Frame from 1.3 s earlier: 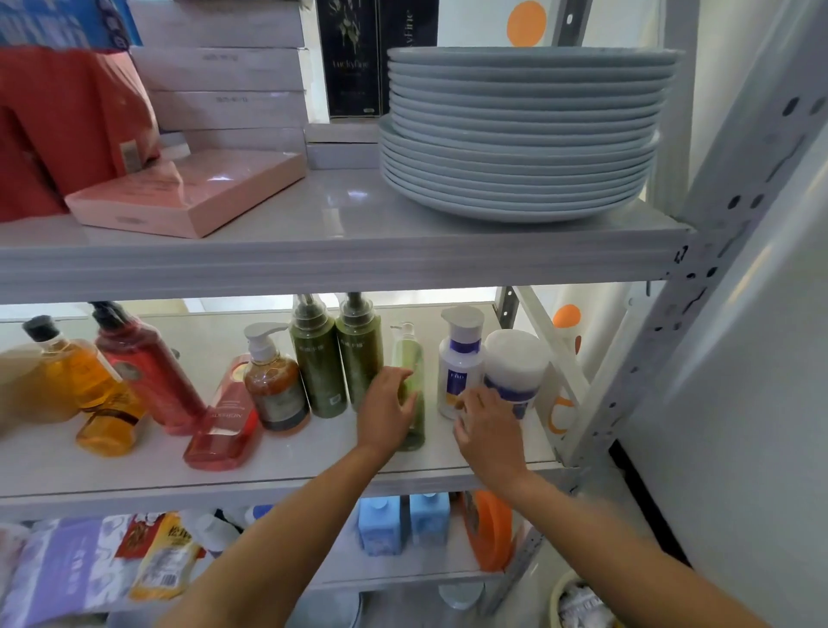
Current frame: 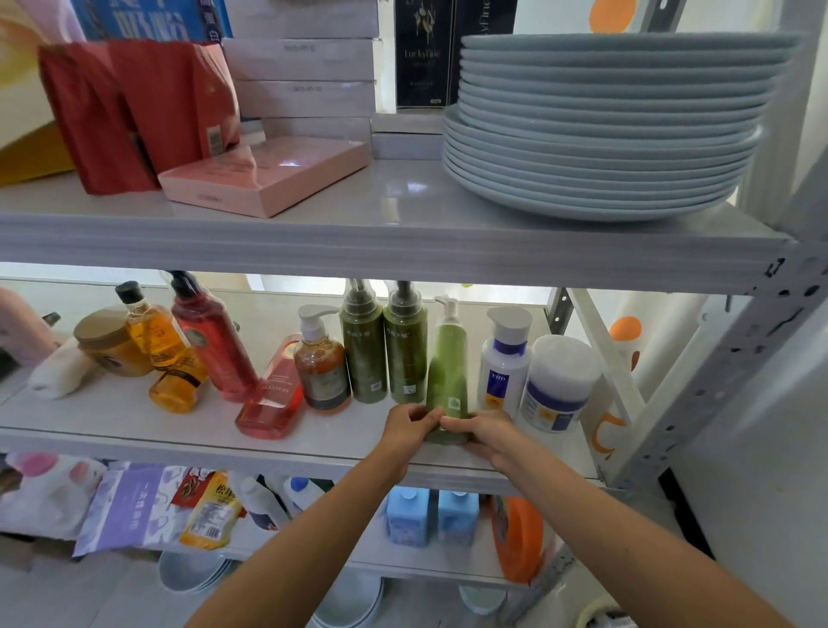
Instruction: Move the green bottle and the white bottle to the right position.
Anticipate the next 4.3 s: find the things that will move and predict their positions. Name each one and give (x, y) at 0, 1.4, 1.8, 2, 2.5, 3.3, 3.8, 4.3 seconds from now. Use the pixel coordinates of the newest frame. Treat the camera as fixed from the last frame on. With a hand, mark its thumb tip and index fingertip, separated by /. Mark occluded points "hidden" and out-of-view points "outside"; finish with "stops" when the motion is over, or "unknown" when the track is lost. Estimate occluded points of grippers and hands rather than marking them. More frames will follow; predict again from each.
light green pump bottle: (448, 373) (453, 368) (453, 363) (455, 358) stops
left hand: (438, 408)/(439, 411) (446, 420)/(441, 399) (438, 411)/(436, 405) (433, 406)/(434, 409) (429, 399)/(426, 409) (401, 400)/(397, 380) stops
right hand: (436, 425)/(444, 417) (439, 422)/(454, 405) (447, 419)/(458, 408) (452, 413)/(459, 407) (456, 410)/(463, 408) (416, 413)/(419, 400) (423, 390)/(436, 413) (413, 396)/(423, 371)

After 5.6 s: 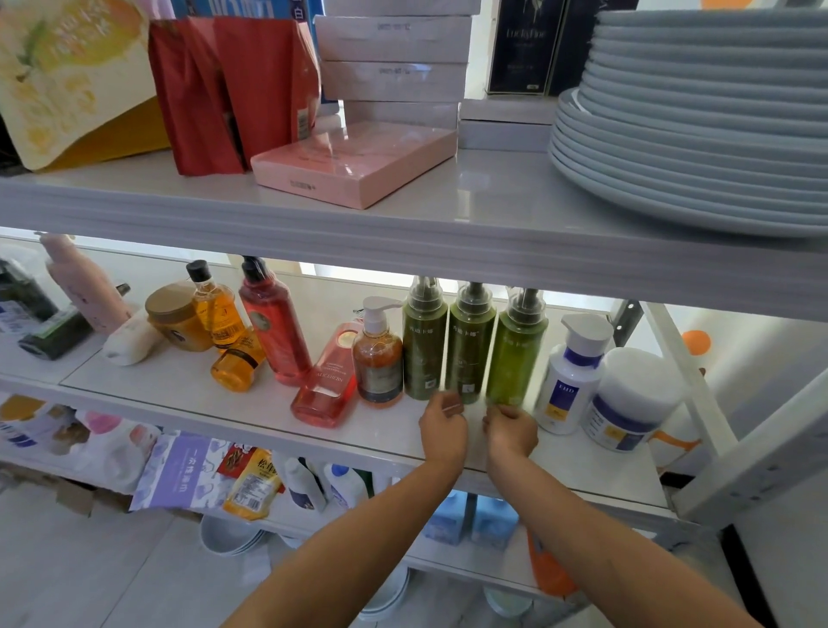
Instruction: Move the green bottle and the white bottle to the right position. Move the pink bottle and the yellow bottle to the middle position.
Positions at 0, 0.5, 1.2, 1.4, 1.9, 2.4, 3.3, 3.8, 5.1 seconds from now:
left hand: (453, 422)/(460, 391) (487, 418)/(488, 383) (473, 426)/(478, 398) (443, 422)/(437, 389) (456, 409)/(447, 370) (461, 396)/(456, 373) (418, 416)/(407, 374) (399, 415)/(411, 381) (366, 380)/(357, 330)
right hand: (490, 412)/(487, 409) (506, 414)/(511, 394) (494, 427)/(489, 413) (469, 419)/(469, 391) (464, 371)/(462, 373) (469, 388)/(471, 376) (431, 409)/(445, 370) (424, 409)/(438, 374) (396, 393)/(399, 374)

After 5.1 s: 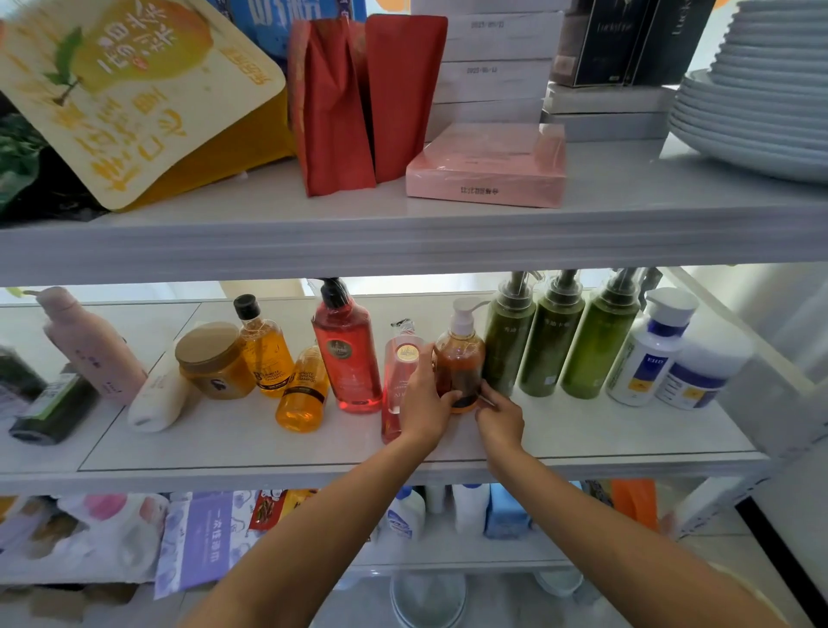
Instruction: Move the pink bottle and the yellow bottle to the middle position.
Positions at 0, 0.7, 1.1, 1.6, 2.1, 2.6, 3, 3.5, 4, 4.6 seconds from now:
pink-red bottle with black pump: (401, 379) (401, 379) (400, 374) (402, 384) (403, 367) (406, 362) (408, 369) (407, 368) (406, 357) (405, 354)
left hand: (456, 391)/(434, 342) (457, 383)/(435, 336) (418, 390)/(414, 375) (407, 418)/(393, 411) (411, 419)/(383, 396) (410, 423)/(383, 394) (401, 428)/(389, 407) (392, 420)/(383, 406) (390, 408)/(387, 407) (387, 404)/(384, 407)
right hand: (485, 398)/(478, 379) (476, 403)/(476, 379) (454, 401)/(455, 399) (401, 419)/(423, 413) (408, 423)/(419, 405) (410, 430)/(426, 399) (406, 433)/(424, 400) (417, 422)/(428, 407) (420, 408)/(425, 401) (422, 404)/(427, 400)

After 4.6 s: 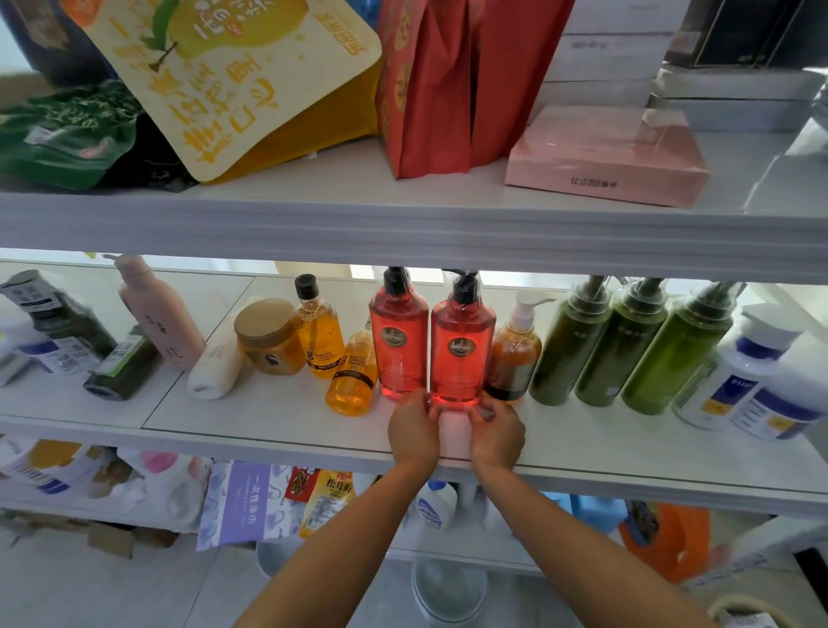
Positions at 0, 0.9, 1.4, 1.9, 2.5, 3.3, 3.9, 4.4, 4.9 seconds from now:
yellow bottle with black cap: (353, 377) (353, 377) (350, 370) (348, 364) (349, 370) (353, 356) (355, 346) stops
left hand: (436, 397)/(433, 399) (348, 435)/(329, 396) (339, 370)/(342, 385) (344, 382)/(344, 383) (341, 412)/(341, 380) (333, 414)/(336, 392) (332, 415)/(343, 383) (329, 416)/(341, 381) (301, 420)/(320, 384)
right hand: (472, 401)/(477, 397) (378, 433)/(393, 413) (342, 378)/(367, 385) (342, 395)/(353, 391) (334, 415)/(361, 389) (350, 397)/(370, 394) (356, 411)/(364, 389) (350, 414)/(360, 390) (345, 425)/(349, 405)

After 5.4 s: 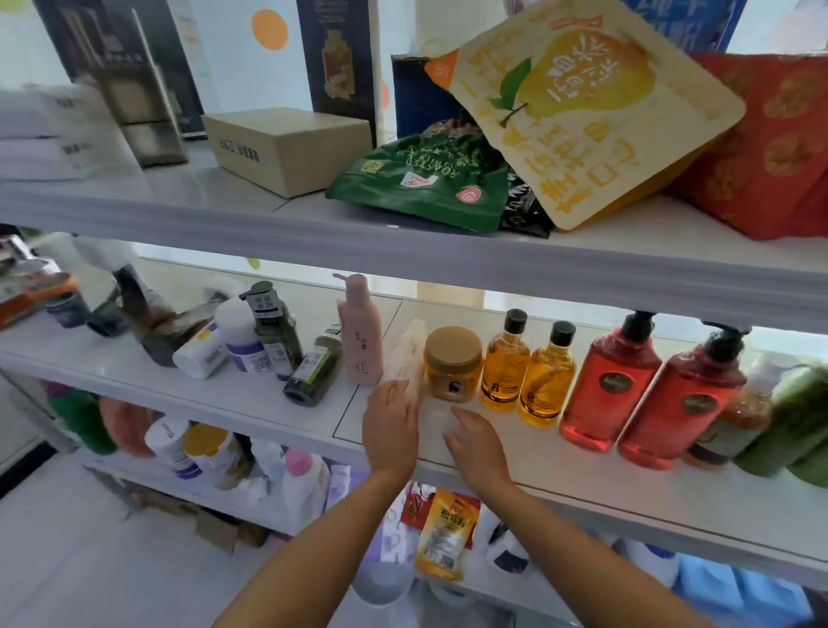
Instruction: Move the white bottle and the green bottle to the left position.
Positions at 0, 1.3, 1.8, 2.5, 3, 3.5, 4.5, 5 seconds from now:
cream white pump bottle: (406, 363) (403, 373) (404, 360) (409, 353) (410, 354) (408, 352) (401, 345) (401, 342)
left hand: (413, 395)/(408, 384) (400, 394)/(387, 398) (394, 404)/(386, 396) (392, 401)/(383, 383) (390, 391)/(383, 381) (392, 388)/(382, 380) (385, 386)/(385, 383) (329, 418)/(334, 409)
right hand: (446, 428)/(452, 402) (393, 399)/(406, 403) (394, 404)/(412, 395) (394, 405)/(410, 390) (396, 399)/(408, 393) (403, 392)/(418, 399) (403, 390)/(407, 400) (343, 413)/(355, 388)

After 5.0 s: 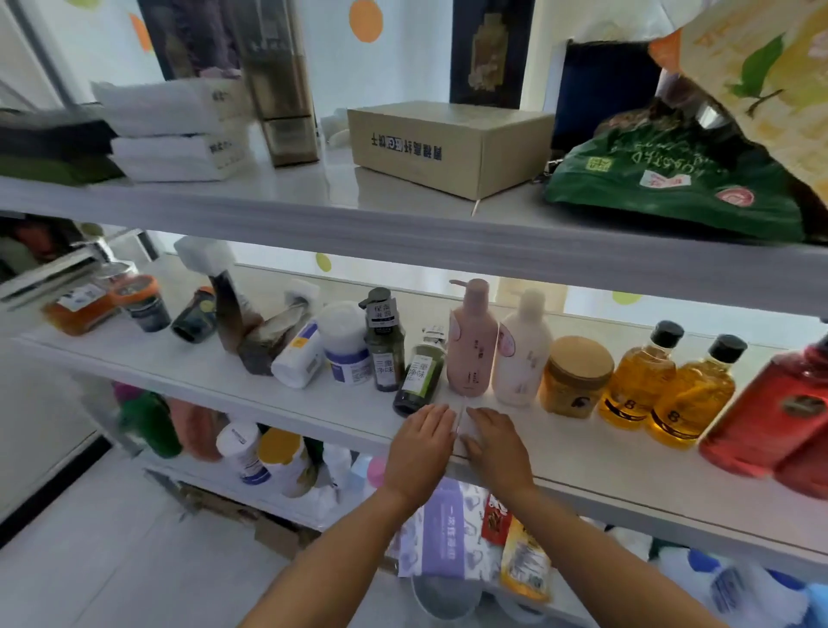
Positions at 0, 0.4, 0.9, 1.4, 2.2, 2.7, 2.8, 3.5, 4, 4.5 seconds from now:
small dark green bottle with white label: (419, 377) (420, 374) (424, 368) (428, 360) (433, 370) (431, 366) (431, 366) (430, 352) (432, 348) (434, 346)
left hand: (454, 436)/(452, 424) (395, 395)/(393, 420) (410, 387)/(407, 395) (410, 398)/(412, 388) (409, 400)/(412, 383) (407, 412)/(403, 397) (406, 430)/(409, 408) (407, 412)/(416, 403) (408, 403)/(420, 400) (417, 400)/(433, 392)
right hand: (463, 429)/(469, 401) (420, 407)/(430, 421) (406, 395)/(424, 398) (414, 404)/(435, 390) (412, 408)/(433, 392) (417, 406)/(433, 396) (412, 416)/(426, 399) (420, 403)/(432, 382) (422, 400)/(436, 366) (426, 398)/(436, 363)

